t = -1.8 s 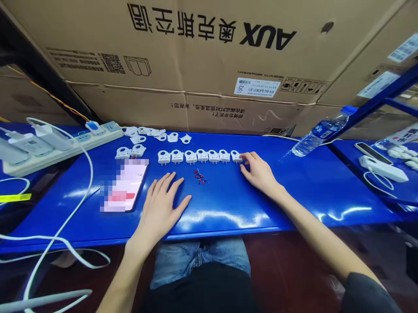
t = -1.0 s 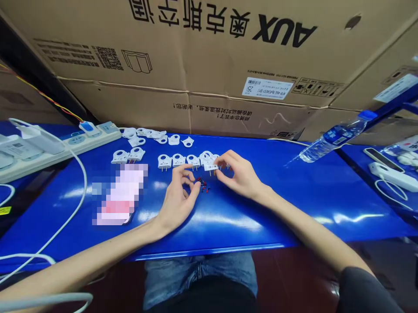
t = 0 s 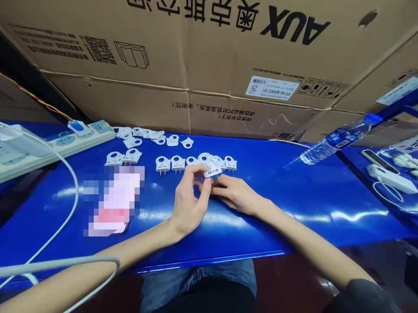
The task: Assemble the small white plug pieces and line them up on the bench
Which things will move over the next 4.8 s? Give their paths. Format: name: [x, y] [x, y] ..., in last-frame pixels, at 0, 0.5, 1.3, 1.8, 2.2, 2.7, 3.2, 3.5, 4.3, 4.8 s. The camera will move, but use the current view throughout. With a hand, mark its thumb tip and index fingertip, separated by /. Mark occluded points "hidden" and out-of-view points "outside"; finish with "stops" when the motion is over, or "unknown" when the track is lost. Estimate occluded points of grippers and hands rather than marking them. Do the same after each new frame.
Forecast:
white plug piece with ring: [212, 167] [212, 178] [211, 177] [213, 177] [212, 177] [212, 174] [213, 170] [236, 156] [242, 163] [242, 163]
left hand: [210, 179]/[208, 171] [208, 189]/[209, 183] [206, 186]/[211, 181] [208, 186]/[213, 180] [207, 184]/[210, 179] [206, 182]/[208, 177] [207, 184]/[209, 175] [202, 180]/[199, 173] [197, 178]/[195, 172] [197, 176]/[195, 172]
right hand: [213, 193]/[206, 193] [218, 187]/[215, 188] [217, 176]/[214, 176] [217, 175]/[213, 176] [220, 174]/[212, 170] [212, 184]/[212, 161] [216, 179]/[217, 158] [239, 164]/[240, 148] [232, 173]/[229, 149] [226, 172]/[227, 145]

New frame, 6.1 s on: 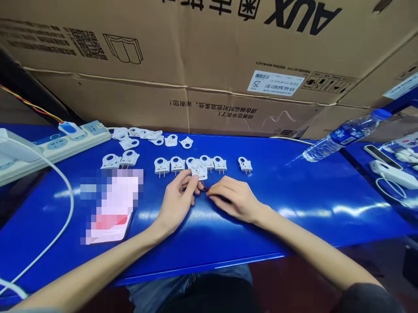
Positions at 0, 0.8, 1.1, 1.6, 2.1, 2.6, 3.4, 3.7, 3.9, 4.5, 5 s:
white plug piece with ring: [199, 170] [205, 174] [207, 175] [212, 179] [217, 182] [220, 183] [226, 169] [239, 159] [236, 162] stops
left hand: [202, 175]/[201, 178] [206, 179]/[205, 180] [207, 181]/[206, 177] [212, 187]/[211, 184] [216, 191]/[216, 187] [216, 191]/[217, 187] [209, 185]/[213, 184] [209, 184]/[213, 188] [209, 184]/[212, 188] [206, 185]/[210, 186] [202, 180]/[201, 179]
right hand: [212, 198]/[206, 198] [217, 195]/[211, 196] [221, 184]/[212, 180] [218, 186]/[213, 187] [218, 186]/[216, 186] [221, 186]/[214, 183] [226, 177]/[224, 156] [239, 166]/[236, 149] [236, 169]/[233, 152] [224, 178]/[222, 154] [222, 176]/[219, 153]

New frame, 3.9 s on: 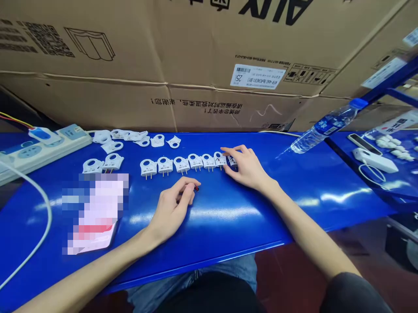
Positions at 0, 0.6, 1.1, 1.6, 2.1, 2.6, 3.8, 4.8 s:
white plug piece with ring: [208, 161] [208, 161] [207, 162] [193, 178] [182, 170] [186, 172] [198, 184] [196, 178]
left hand: [194, 183]/[200, 187] [192, 184]/[197, 185] [187, 179]/[188, 179] [196, 182]/[195, 181] [186, 173]/[185, 174] [191, 176]/[190, 176] [204, 190]/[202, 185] [200, 186]/[196, 181]
right hand: [225, 165]/[221, 149] [213, 175]/[209, 151] [210, 174]/[206, 151] [196, 194]/[194, 172] [198, 195]/[196, 190] [204, 183]/[199, 183] [205, 184]/[197, 183] [204, 186]/[198, 169]

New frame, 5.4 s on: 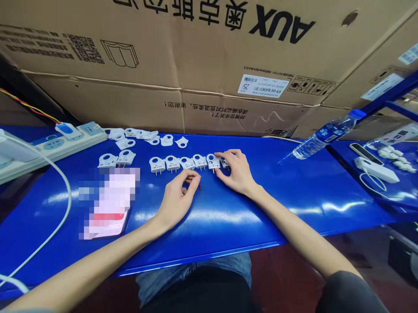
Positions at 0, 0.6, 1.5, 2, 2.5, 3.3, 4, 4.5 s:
white plug piece with ring: [199, 161] [199, 161] [201, 167] [198, 170] [192, 167] [200, 172] [205, 174] [207, 177]
left hand: [200, 177]/[200, 180] [198, 176]/[197, 178] [198, 179]/[195, 175] [197, 174]/[197, 180] [189, 167]/[190, 179] [205, 180]/[200, 175] [206, 182]/[201, 176] [208, 185]/[205, 180]
right hand: [216, 169]/[214, 156] [217, 166]/[215, 155] [206, 174]/[203, 171] [207, 178]/[202, 174] [200, 188]/[199, 185] [209, 178]/[205, 178] [210, 176]/[207, 177] [209, 181]/[206, 180]

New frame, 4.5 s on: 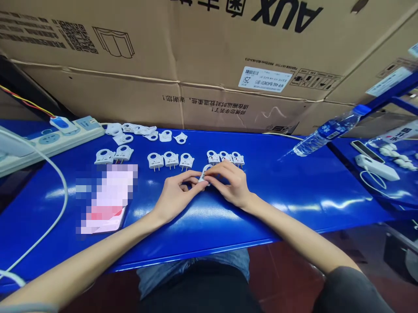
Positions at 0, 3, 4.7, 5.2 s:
white plug piece with ring: [206, 173] [199, 157] stops
left hand: [207, 182]/[204, 176] [180, 164]/[180, 164] unknown
right hand: [208, 177]/[205, 177] [194, 167]/[197, 151] [199, 187]/[200, 181] [202, 175]/[199, 173]

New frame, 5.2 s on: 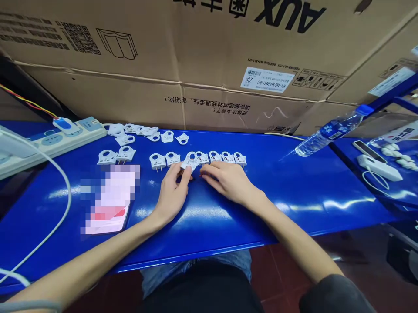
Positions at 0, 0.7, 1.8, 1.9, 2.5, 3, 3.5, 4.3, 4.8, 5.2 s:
white plug piece with ring: [190, 161] [197, 168] [198, 169] [199, 170] [200, 171] [200, 168] [191, 161] [196, 162] [188, 159] [186, 160]
left hand: [192, 166]/[193, 167] [203, 173]/[199, 168] [204, 174]/[202, 168] [204, 174]/[202, 169] [205, 175]/[202, 169] [204, 174]/[200, 169] [198, 168]/[187, 162] [193, 172]/[194, 165] [186, 167]/[187, 162] [184, 166]/[186, 162]
right hand: [204, 175]/[201, 173] [205, 169]/[199, 168] [204, 168]/[201, 166] [203, 168]/[201, 166] [204, 168]/[200, 167] [205, 167]/[198, 162] [201, 172]/[197, 165] [204, 168]/[201, 166] [207, 166]/[202, 163] [208, 169]/[200, 164]

